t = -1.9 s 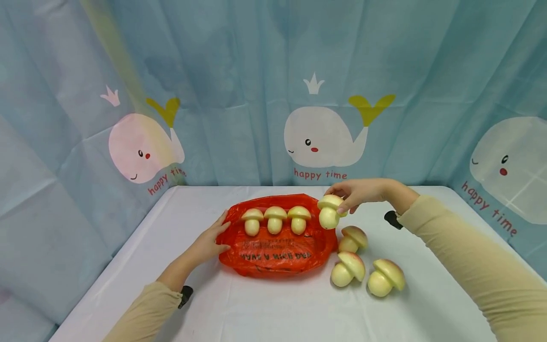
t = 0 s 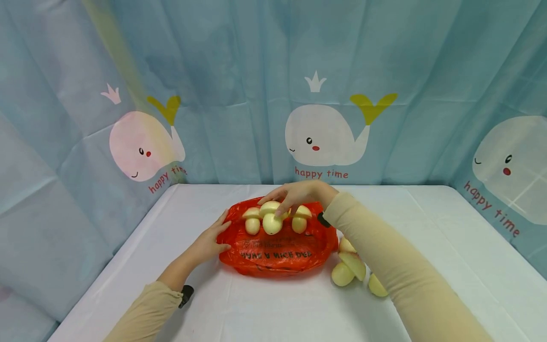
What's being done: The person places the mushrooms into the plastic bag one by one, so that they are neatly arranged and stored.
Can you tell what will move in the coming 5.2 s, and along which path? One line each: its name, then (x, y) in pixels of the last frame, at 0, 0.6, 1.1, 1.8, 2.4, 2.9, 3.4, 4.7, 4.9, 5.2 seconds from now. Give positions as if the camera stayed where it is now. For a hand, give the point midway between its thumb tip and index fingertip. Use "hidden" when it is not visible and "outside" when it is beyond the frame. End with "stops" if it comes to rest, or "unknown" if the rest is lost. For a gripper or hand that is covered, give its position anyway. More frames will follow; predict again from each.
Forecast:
cream toy mushroom: (273, 217) (256, 226) (251, 237) (250, 246) stops
right hand: (261, 211) (245, 222) (241, 232) (241, 239) (253, 229) (281, 213) (309, 212) (345, 232) stops

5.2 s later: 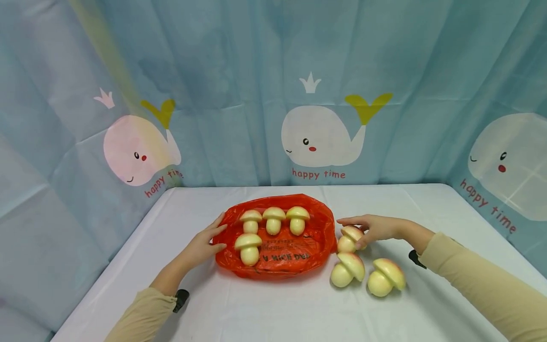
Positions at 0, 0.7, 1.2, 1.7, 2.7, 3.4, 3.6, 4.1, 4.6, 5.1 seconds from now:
cream toy mushroom: (350, 239) (354, 238) (355, 228) (350, 222) (325, 217) (304, 216) (299, 217) (288, 223) (279, 228) (275, 232)
right hand: (343, 236) (346, 232) (348, 223) (344, 219) (319, 213) (299, 211) (294, 212) (282, 218) (271, 222) (266, 228)

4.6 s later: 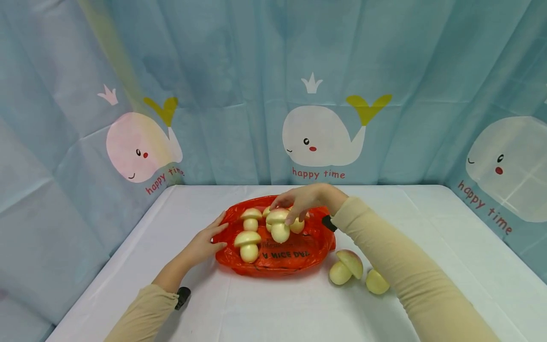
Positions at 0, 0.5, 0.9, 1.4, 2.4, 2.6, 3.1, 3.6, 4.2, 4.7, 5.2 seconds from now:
cream toy mushroom: (280, 225) (276, 229) (274, 235) (275, 243) (279, 248) stops
right hand: (271, 220) (266, 225) (265, 231) (265, 240) (271, 236) (276, 231) (290, 217) (304, 215) (329, 224) (339, 234) (340, 245)

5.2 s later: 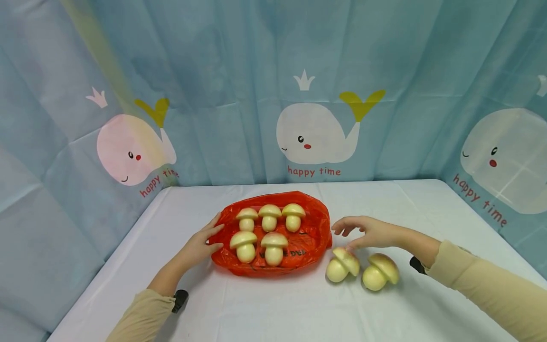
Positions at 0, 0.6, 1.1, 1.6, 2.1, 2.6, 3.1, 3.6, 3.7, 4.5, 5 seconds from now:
cream toy mushroom: (342, 264) (342, 264) (341, 264) (344, 261) (344, 249) (340, 239) (330, 223) (316, 221) (313, 221) (299, 234) (299, 242)
right hand: (335, 243) (338, 256) (338, 262) (339, 261) (341, 248) (336, 237) (324, 218) (309, 216) (306, 216) (293, 228) (292, 236)

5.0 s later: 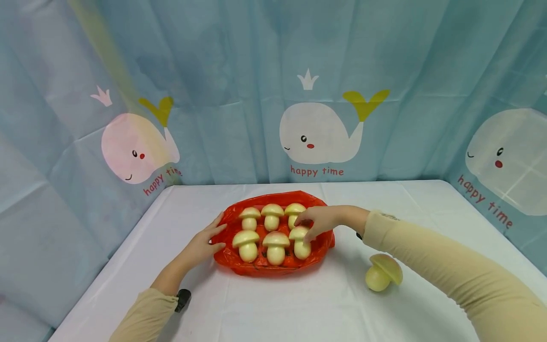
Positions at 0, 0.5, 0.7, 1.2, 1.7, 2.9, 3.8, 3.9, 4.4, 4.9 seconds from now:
cream toy mushroom: (383, 273) (383, 273) (383, 273) (383, 273) (383, 273) (383, 273) (383, 273) (383, 272) (381, 270) (373, 251)
right hand: (294, 236) (292, 238) (295, 234) (310, 227) (327, 225) (366, 244) (379, 267) (379, 267) (378, 265) (369, 248)

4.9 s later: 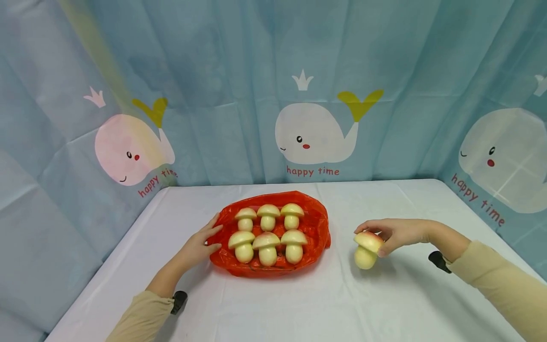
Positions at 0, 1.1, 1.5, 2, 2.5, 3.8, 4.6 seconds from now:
cream toy mushroom: (368, 250) (331, 213) (319, 207) (310, 216) (309, 222) (307, 229) (308, 228)
right hand: (364, 248) (327, 208) (314, 203) (302, 210) (301, 215) (301, 220) (306, 218)

